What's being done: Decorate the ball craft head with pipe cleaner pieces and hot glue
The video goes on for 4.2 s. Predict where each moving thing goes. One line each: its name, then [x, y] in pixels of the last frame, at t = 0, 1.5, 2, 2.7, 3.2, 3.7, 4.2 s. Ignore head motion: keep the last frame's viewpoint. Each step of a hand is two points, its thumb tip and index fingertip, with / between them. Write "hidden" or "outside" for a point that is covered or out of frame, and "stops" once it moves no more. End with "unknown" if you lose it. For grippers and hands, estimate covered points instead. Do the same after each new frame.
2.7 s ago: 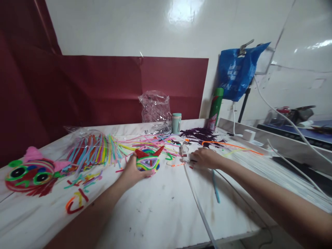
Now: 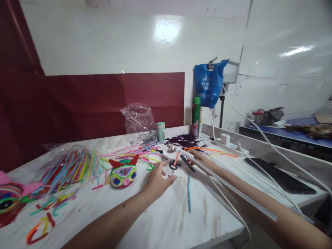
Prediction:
white hot glue gun: [177, 151] [192, 154] [186, 160] stops
short orange pipe cleaner piece: [175, 163] hidden hidden [119, 240] outside [118, 213] [139, 189]
right hand: [186, 158]/[185, 155] [206, 159]/[202, 153] [200, 159]/[194, 153] [168, 195]/[165, 192] outside [97, 219]/[110, 216] [124, 186]/[130, 194]

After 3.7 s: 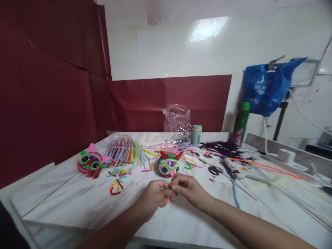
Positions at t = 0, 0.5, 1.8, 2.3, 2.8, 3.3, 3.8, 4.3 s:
short orange pipe cleaner piece: [171, 192] [180, 177] [187, 168] stops
left hand: [176, 190]/[173, 194] [179, 182]/[176, 187] [174, 184]/[172, 188] [174, 193]/[174, 192] [177, 191]/[177, 192] [179, 189]/[174, 194] [183, 194]/[182, 198] [124, 178]/[124, 184]
right hand: [171, 187]/[174, 190] [177, 172]/[179, 181] [193, 160]/[194, 161] unknown

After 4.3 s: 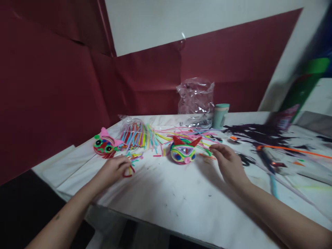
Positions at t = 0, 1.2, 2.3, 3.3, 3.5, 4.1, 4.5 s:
short red pipe cleaner piece: [128, 175] [130, 159] [192, 165] [194, 160] [198, 155] [193, 164] [189, 163]
left hand: [133, 164]/[134, 169] [136, 155]/[131, 153] [193, 157]/[189, 166] [185, 163]/[185, 165] [184, 156]/[183, 160] [192, 163]/[191, 173] [178, 154]/[173, 164]
right hand: [213, 149]/[212, 149] [210, 151]/[209, 150] [199, 159]/[200, 167] [203, 155]/[204, 164] [206, 153]/[208, 161] [197, 163]/[197, 167] [193, 162]/[199, 170]

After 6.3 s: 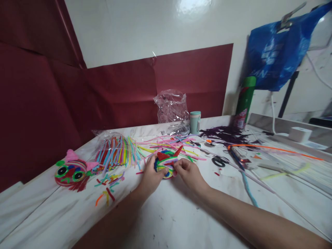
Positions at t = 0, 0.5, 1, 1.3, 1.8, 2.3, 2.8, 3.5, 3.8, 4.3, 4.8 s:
short red pipe cleaner piece: [172, 165] [173, 165] [172, 168] [167, 179] [166, 194] [165, 213] [162, 203] [164, 210] [166, 210] [160, 205] [161, 196]
left hand: [168, 167]/[162, 155] [167, 167]/[161, 156] [166, 167]/[159, 155] [159, 163]/[154, 154] [169, 178]/[170, 183] [161, 215]/[157, 224] [157, 204]/[157, 209] [157, 211]/[158, 218] [157, 210]/[158, 220] [157, 205]/[157, 217] [159, 198]/[159, 208]
right hand: [172, 163]/[176, 170] [173, 164]/[177, 170] [175, 168]/[178, 172] [170, 180]/[178, 184] [168, 181]/[174, 188] [167, 212]/[178, 220] [170, 202]/[169, 208] [166, 207]/[179, 212] [166, 202]/[179, 209] [164, 200]/[170, 209] [167, 194]/[170, 203]

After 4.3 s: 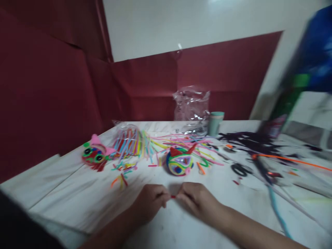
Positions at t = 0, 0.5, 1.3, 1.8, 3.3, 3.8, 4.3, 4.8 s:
short red pipe cleaner piece: [173, 197] [178, 188] [178, 195] [176, 185] [173, 194] [172, 197] [171, 199] [169, 179]
left hand: [170, 196]/[169, 207] [171, 190]/[171, 200] [169, 194]/[166, 202] [169, 191]/[165, 195] [175, 198]/[169, 202] [172, 200]/[164, 213] [171, 201]/[173, 206] [163, 180]/[163, 185]
right hand: [178, 193]/[183, 203] [180, 189]/[182, 197] [180, 196]/[186, 202] [180, 178]/[185, 191] [177, 197]/[182, 208] unknown

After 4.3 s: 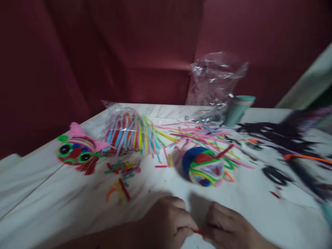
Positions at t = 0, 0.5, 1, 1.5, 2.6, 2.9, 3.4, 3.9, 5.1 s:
short red pipe cleaner piece: [198, 232] [194, 204] [139, 156] hidden [138, 173] stops
short yellow pipe cleaner piece: hidden hidden hidden hidden [194, 197] [217, 201] [221, 197] [224, 193] [235, 201]
left hand: [195, 230]/[198, 239] [179, 194]/[180, 201] [134, 157]/[135, 163] [144, 156]/[146, 161] [192, 186]/[182, 185] [212, 201]/[209, 203] [217, 200]/[217, 213] [224, 198]/[222, 199] [221, 197]/[223, 199]

